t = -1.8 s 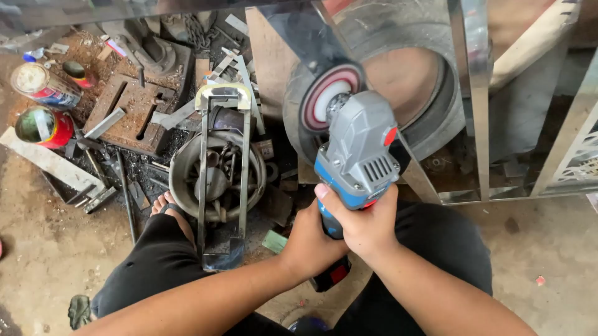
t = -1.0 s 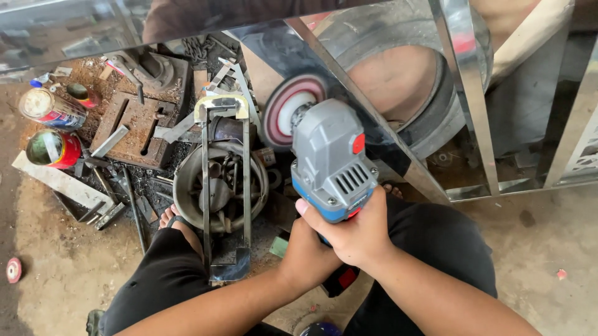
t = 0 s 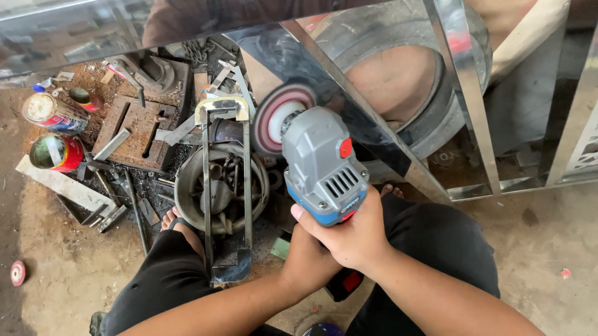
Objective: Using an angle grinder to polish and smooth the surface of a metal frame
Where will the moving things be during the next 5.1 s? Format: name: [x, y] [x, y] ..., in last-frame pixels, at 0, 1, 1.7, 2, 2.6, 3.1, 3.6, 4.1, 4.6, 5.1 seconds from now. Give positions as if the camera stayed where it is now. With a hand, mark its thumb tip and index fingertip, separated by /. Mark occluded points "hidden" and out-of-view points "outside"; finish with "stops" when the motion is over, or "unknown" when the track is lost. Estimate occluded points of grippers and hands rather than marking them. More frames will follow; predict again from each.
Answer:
blue and grey cordless angle grinder: [325, 186] [323, 182] [345, 179] [325, 180] [330, 180] [337, 177] [341, 174] [345, 175] [339, 175] [333, 174]
right hand: [300, 213]/[312, 188] [298, 212]/[308, 189] [314, 199]/[324, 179] [298, 210]/[308, 184] [302, 207]/[312, 182] [306, 201]/[319, 180] [310, 198]/[324, 170] [313, 199]/[326, 172] [306, 200]/[321, 173] [305, 203]/[315, 176]

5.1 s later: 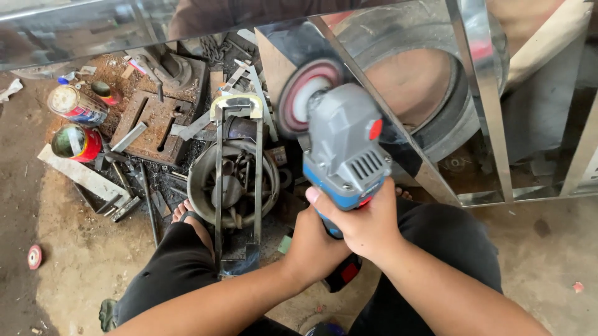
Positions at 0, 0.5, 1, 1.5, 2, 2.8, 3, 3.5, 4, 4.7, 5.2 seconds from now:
blue and grey cordless angle grinder: [346, 169] [353, 166] [350, 164] [337, 166] [328, 164] [340, 159] [336, 160] [338, 157] [321, 154] [328, 202] [335, 176]
left hand: [357, 236]/[354, 203] [357, 234]/[351, 202] [358, 232]/[353, 199] [359, 232]/[359, 197] [362, 226]/[358, 189] [359, 225]/[357, 193] [357, 226]/[356, 192] [355, 223]/[352, 194] [350, 225]/[342, 191] [360, 263]/[356, 224] [373, 250]/[366, 211]
right hand: [318, 196]/[328, 170] [322, 192]/[332, 167] [320, 191]/[329, 165] [312, 195]/[321, 170] [307, 196]/[316, 167] [311, 190]/[321, 161] [310, 189]/[320, 164] [310, 187]/[319, 162] [297, 186]/[305, 161] [336, 231]/[324, 166] [344, 197]/[329, 164]

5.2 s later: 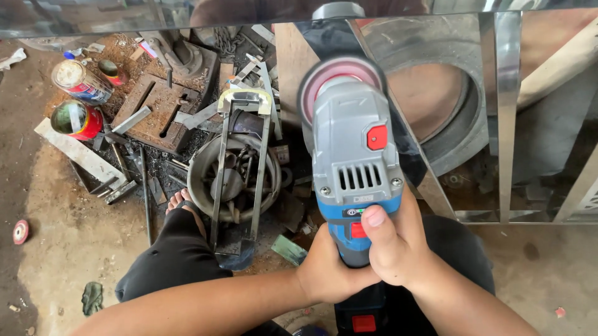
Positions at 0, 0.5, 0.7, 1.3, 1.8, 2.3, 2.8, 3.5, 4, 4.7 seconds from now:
blue and grey cordless angle grinder: [357, 187] [355, 172] [354, 166] [344, 163] [346, 163] [336, 162] [343, 167] [341, 163] stops
left hand: [386, 264]/[382, 224] [381, 256]/[380, 213] [382, 253]/[379, 210] [379, 251]/[374, 209] [380, 251]/[376, 208] [377, 250]/[368, 203] stops
right hand: [369, 209]/[353, 174] [367, 193]/[349, 165] [365, 186]/[350, 155] [355, 183]/[339, 150] [353, 182]/[339, 158] [344, 181]/[329, 149] [354, 184]/[336, 159] [349, 182]/[331, 159] stops

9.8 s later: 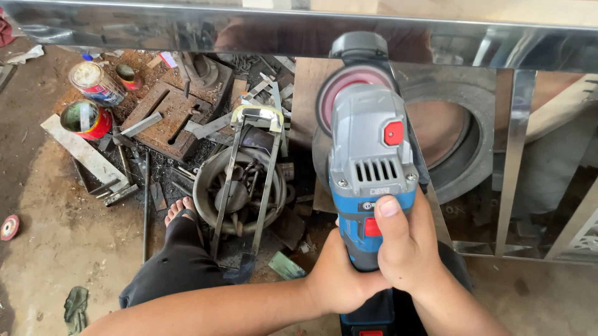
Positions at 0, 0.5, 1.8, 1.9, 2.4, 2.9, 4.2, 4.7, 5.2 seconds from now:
blue and grey cordless angle grinder: [371, 185] [377, 187] [378, 186] [378, 188] [388, 195] [387, 200] [389, 202] [384, 220] [399, 241]
left hand: [397, 272]/[392, 226] [401, 275]/[396, 231] [399, 277]/[396, 229] [398, 279]/[396, 232] [402, 285]/[397, 236] [402, 290]/[395, 236] [393, 290]/[395, 260] [380, 312]/[387, 283] [401, 328]/[399, 288]
right hand: [385, 202]/[361, 181] [391, 202]/[363, 190] [393, 203]/[369, 179] [392, 206]/[368, 183] [401, 211]/[374, 187] [401, 215]/[377, 191] [402, 218]/[371, 196] [396, 260]/[349, 216] [399, 281]/[371, 247]

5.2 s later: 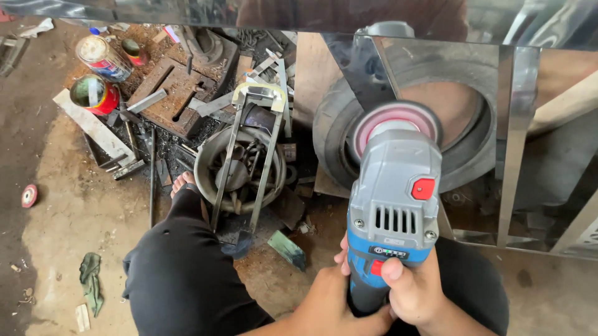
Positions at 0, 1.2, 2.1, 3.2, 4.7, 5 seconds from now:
blue and grey cordless angle grinder: [392, 224] [355, 191] [374, 193] [361, 186] [380, 181] [373, 171]
left hand: [388, 311]/[388, 271] [376, 279]/[371, 247] [374, 283]/[367, 247] [370, 277]/[363, 238] [373, 278]/[365, 240] [370, 269]/[363, 229]
right hand: [386, 265]/[362, 228] [359, 214]/[350, 187] [383, 213]/[351, 192] [370, 206]/[345, 186] [393, 202]/[355, 178] [388, 192]/[347, 172]

